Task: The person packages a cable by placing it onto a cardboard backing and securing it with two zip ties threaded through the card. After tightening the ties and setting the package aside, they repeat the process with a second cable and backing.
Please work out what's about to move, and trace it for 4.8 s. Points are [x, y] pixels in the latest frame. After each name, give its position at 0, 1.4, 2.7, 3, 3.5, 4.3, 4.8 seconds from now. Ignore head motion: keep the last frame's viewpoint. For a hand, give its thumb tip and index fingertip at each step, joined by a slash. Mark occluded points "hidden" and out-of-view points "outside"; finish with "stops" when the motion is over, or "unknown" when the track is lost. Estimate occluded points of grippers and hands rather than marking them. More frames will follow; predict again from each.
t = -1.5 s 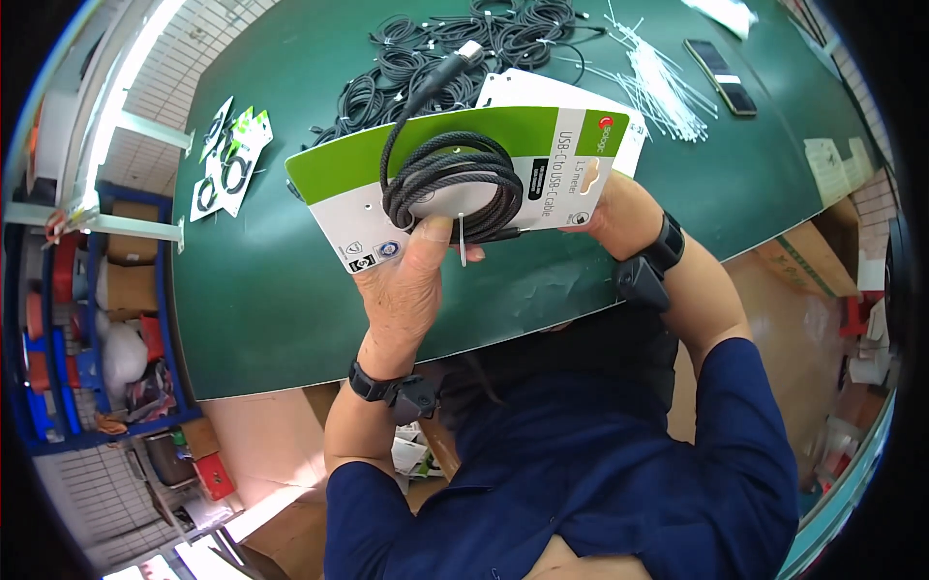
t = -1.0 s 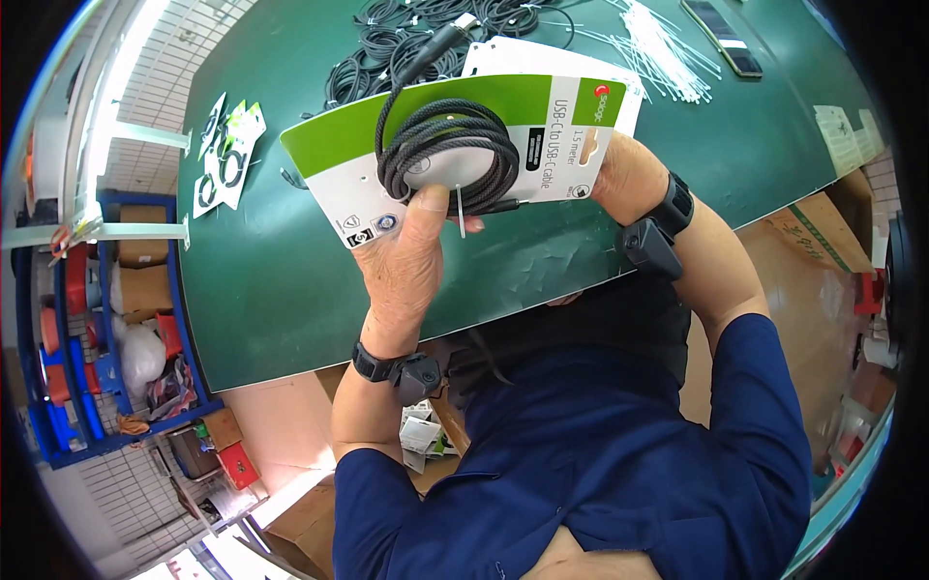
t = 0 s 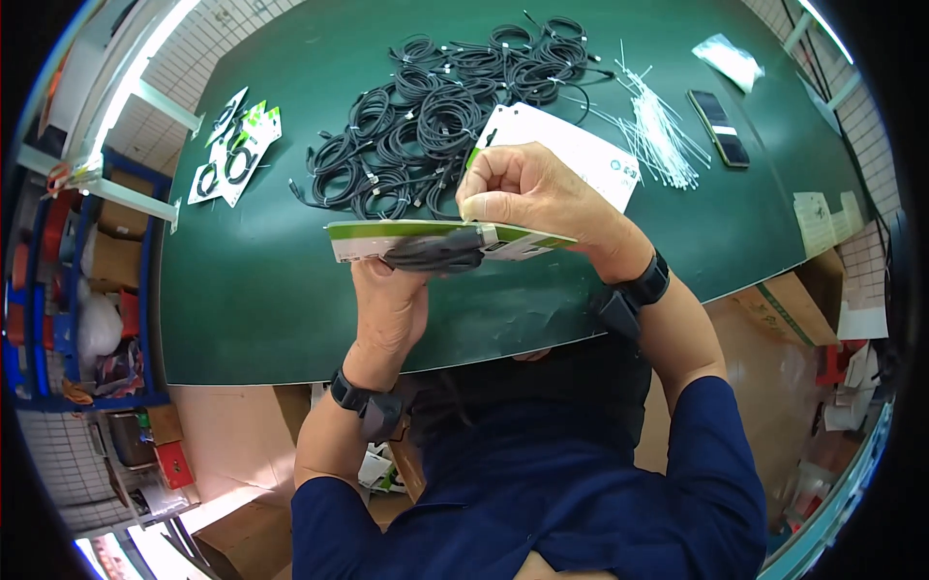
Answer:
green and white cardboard backing: [450, 239] [467, 242] [466, 245] [499, 245] [498, 248] [534, 273] [530, 292]
coiled black USB cable: [434, 255] [466, 258] [472, 266] [478, 265] [477, 271] [515, 289] [511, 306]
white zip tie: [473, 226] hidden hidden [463, 237] [466, 239] [506, 251] [504, 266]
white zip tie: hidden hidden hidden hidden hidden [657, 147] [549, 216]
left hand: [436, 250]/[430, 238] [449, 260]/[451, 226] [440, 270]/[446, 260] [434, 272]/[441, 263] [441, 274]/[446, 270] [477, 286]/[482, 283] [481, 301]/[479, 300]
right hand: [470, 206]/[471, 212] [494, 253]/[495, 236] [509, 250]/[514, 239] [650, 154]/[658, 142] [682, 153]/[684, 151] [671, 155]/[667, 154] [564, 240]/[546, 228]

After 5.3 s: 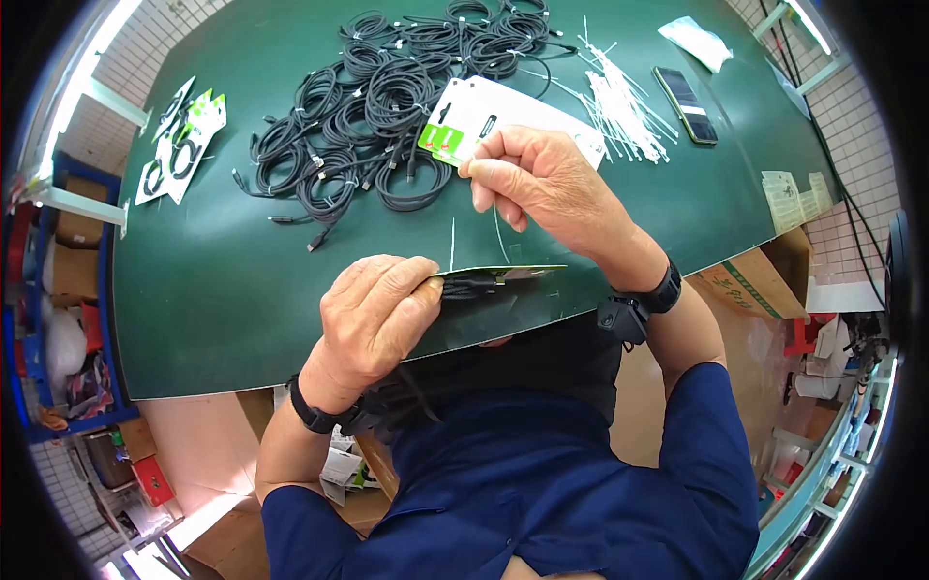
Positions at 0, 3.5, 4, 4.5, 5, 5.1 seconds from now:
green and white cardboard backing: [479, 274] [477, 269] [474, 269] [477, 275] [442, 268] [444, 271]
coiled black USB cable: [464, 289] [459, 285] [460, 283] [463, 288] [431, 275] [437, 276]
white zip tie: [451, 246] [450, 246] [446, 266] [442, 285] [438, 302] [447, 305]
white zip tie: [493, 217] [436, 224] [449, 297] [438, 319] [414, 198] [413, 191]
left hand: [433, 289]/[430, 286] [426, 282]/[425, 281] [425, 284]/[427, 281] [428, 290]/[426, 288] [411, 256]/[404, 243] [414, 251]/[408, 238]
right hand: [472, 173]/[468, 182] [424, 189]/[427, 192] [428, 230]/[425, 232] [435, 254]/[443, 263] [449, 193]/[453, 182] [437, 221]/[433, 196]

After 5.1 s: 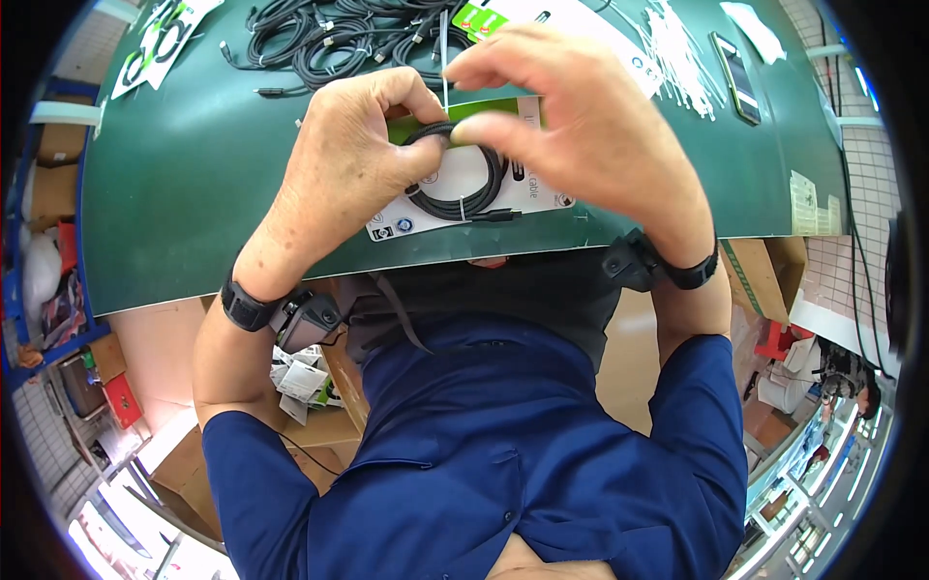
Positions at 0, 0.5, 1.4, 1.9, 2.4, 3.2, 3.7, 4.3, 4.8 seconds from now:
green and white cardboard backing: [464, 168] [465, 171] [456, 151] [460, 159] [458, 158] [466, 162] [473, 167] [476, 168] [474, 177]
coiled black USB cable: [456, 173] [454, 165] [449, 146] [452, 154] [452, 153] [463, 154] [473, 163] stops
white zip tie: [462, 209] [465, 203] [461, 182] [465, 191] [464, 191] [473, 193] [483, 201] [481, 203] [484, 209]
white zip tie: [444, 70] [437, 64] [435, 59] [436, 81] [437, 65] [464, 105] [498, 121] [498, 127] [481, 135]
left hand: [432, 139]/[428, 123] [433, 134]/[432, 119] [423, 118]/[428, 102] [425, 127]/[434, 108] [421, 126]/[423, 110] [449, 123]/[467, 93] [451, 130]/[478, 104] [448, 137]/[478, 108] [447, 138]/[477, 111]
right hand: [474, 102]/[475, 74] [466, 131]/[450, 92] [438, 58]/[452, 52] [440, 50]/[458, 54] [449, 54]/[454, 48] [484, 149]/[452, 130] [505, 154]/[492, 147] [499, 151]/[509, 159] [496, 162]/[486, 160]

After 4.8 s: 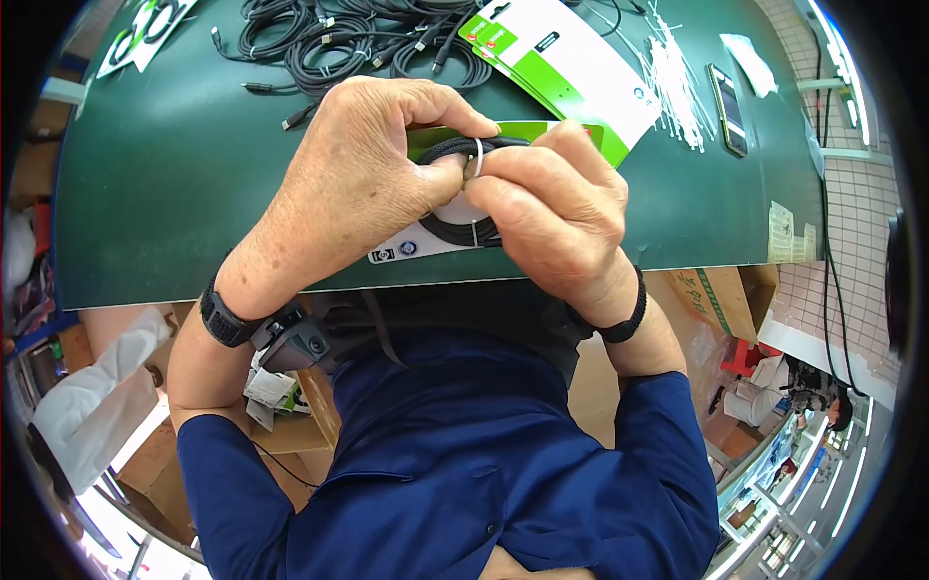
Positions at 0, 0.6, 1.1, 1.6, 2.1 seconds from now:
green and white cardboard backing: [467, 200] [468, 194] [544, 251] [549, 268] [501, 209]
coiled black USB cable: [467, 191] [455, 196] [520, 264] [518, 282] [483, 215]
white zip tie: [475, 233] [470, 240] [522, 201] [496, 177] [473, 156]
white zip tie: [479, 157] [460, 165] [508, 195] [480, 168] [458, 146]
left hand: [442, 156]/[475, 129] [445, 162]/[474, 133] [465, 240]/[512, 232] [502, 283]/[541, 271] [447, 212]/[497, 188]
right hand: [490, 186]/[484, 185] [492, 197]/[473, 191] [578, 153]/[569, 144] [523, 229]/[522, 237] [460, 128]/[463, 137]

